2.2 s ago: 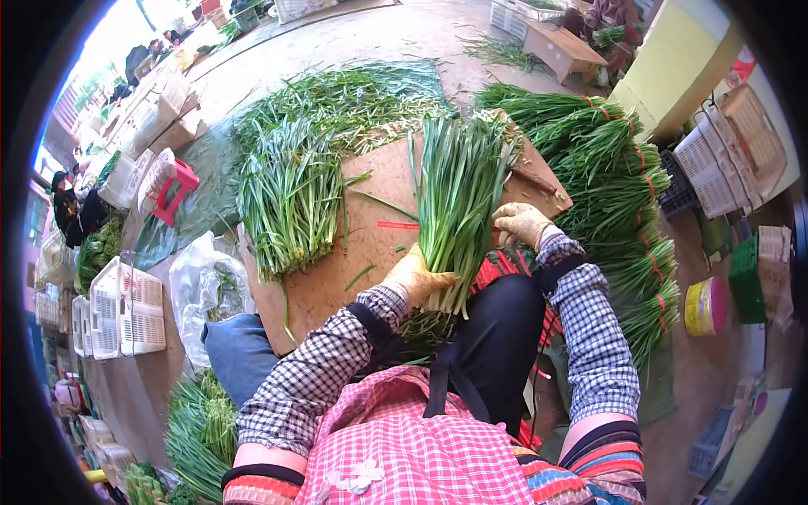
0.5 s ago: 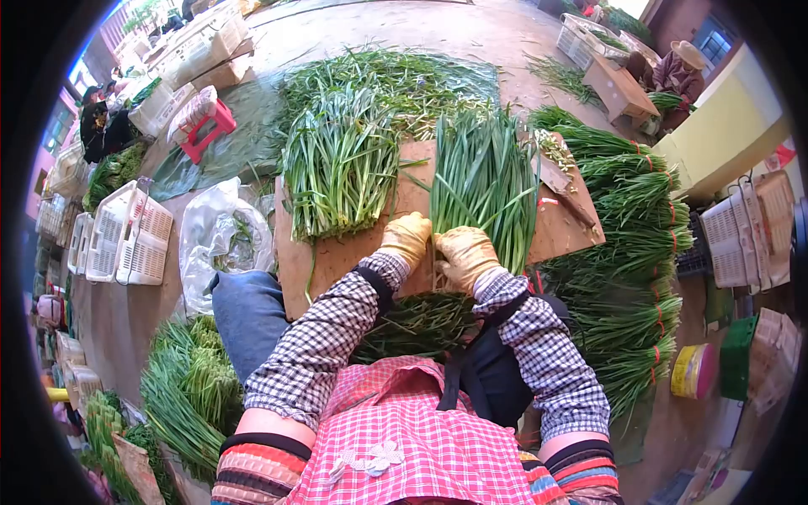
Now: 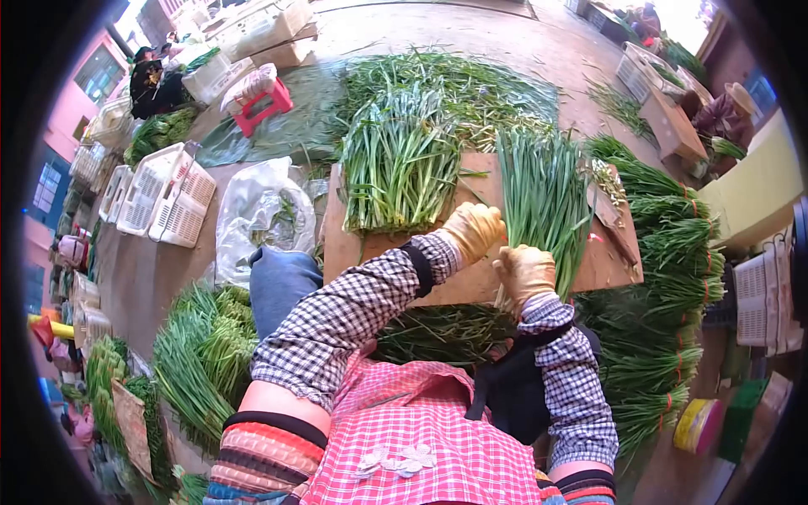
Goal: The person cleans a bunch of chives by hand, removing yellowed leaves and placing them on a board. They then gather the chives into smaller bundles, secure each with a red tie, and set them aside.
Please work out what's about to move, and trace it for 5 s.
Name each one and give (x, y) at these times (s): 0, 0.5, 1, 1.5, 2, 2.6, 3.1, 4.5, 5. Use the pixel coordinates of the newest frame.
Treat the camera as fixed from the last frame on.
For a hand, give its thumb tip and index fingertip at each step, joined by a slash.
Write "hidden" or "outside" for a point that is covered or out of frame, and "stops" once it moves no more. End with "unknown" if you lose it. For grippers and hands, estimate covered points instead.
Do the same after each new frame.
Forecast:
bunch of trimmed chives: (544, 215) (547, 212) (529, 207) (494, 217) (499, 201) stops
bunch of untrimmed leafy chives: (424, 170) (424, 170) (424, 170) (424, 170) (417, 148) (419, 151) (422, 156) stops
left hand: (488, 235)/(488, 231) (527, 232)/(534, 221) (451, 304)/(447, 265) (332, 227)/(312, 214) (396, 203)/(343, 172) (381, 207)/(343, 171) (388, 204)/(347, 168) (381, 208)/(355, 167) (385, 209)/(356, 168)
right hand: (496, 267)/(504, 260) (499, 263)/(507, 257) (504, 262)/(505, 253) (453, 246)/(469, 218) (405, 191)/(439, 186) (409, 191)/(413, 188) (404, 198)/(416, 184) (405, 201)/(423, 181) (396, 216)/(449, 166)

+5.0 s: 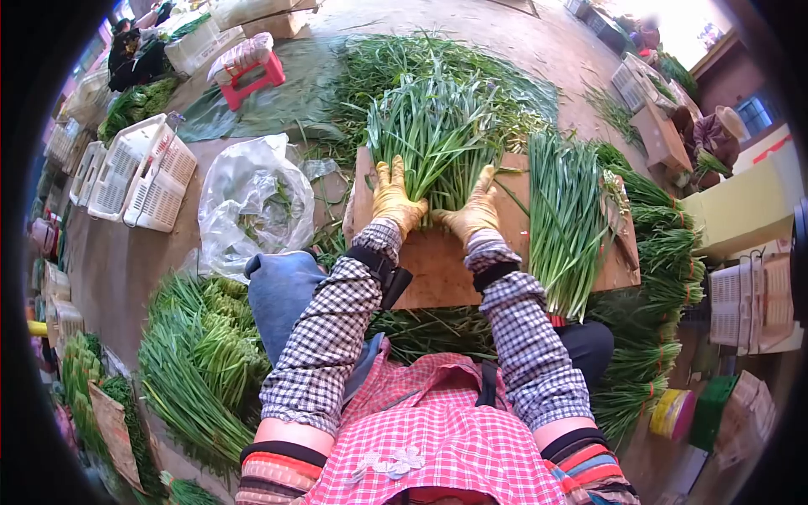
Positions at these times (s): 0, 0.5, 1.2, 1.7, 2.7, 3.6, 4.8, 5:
bunch of untrimmed leafy chives: (462, 151) (468, 150) (467, 142) (482, 132) (548, 20) (428, 226) (601, 174) (580, 204)
left hand: (424, 203)/(393, 156) (425, 211)/(395, 154) (425, 209)/(395, 156) (421, 208)/(394, 157) (423, 209)/(390, 157) (446, 279)/(474, 278) (504, 285)/(493, 223) (485, 285)/(485, 240)
right hand: (439, 213)/(498, 168) (470, 217)/(495, 162) (497, 198)/(505, 144) (505, 184)/(503, 160) (644, 87)/(630, 72) (470, 344)/(465, 317) (499, 262)/(505, 239) (488, 274)/(477, 257)

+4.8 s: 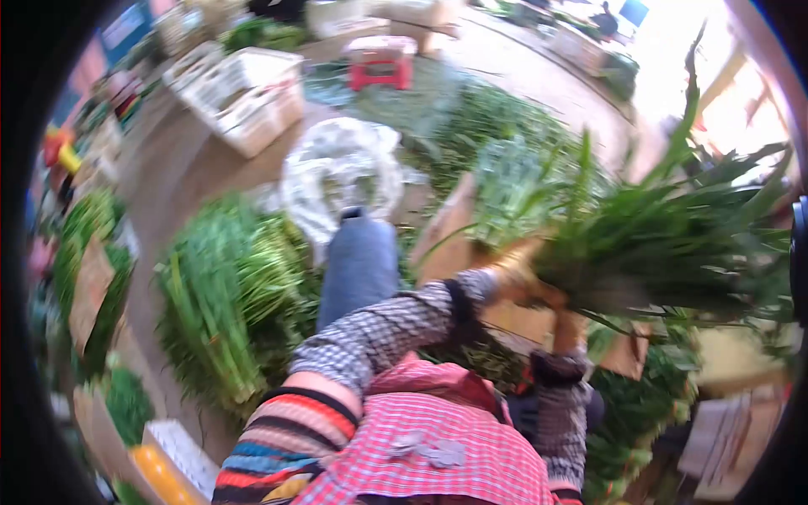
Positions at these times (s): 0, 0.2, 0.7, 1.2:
bunch of untrimmed leafy chives: (644, 246) (620, 268) (589, 213) (613, 203)
left hand: (557, 302)/(561, 260) (539, 303)/(549, 273) (542, 290)/(558, 252) (589, 243)/(615, 198)
right hand: (550, 296)/(560, 281) (535, 306)/(531, 291) (524, 297)/(549, 252) (580, 254)/(610, 198)

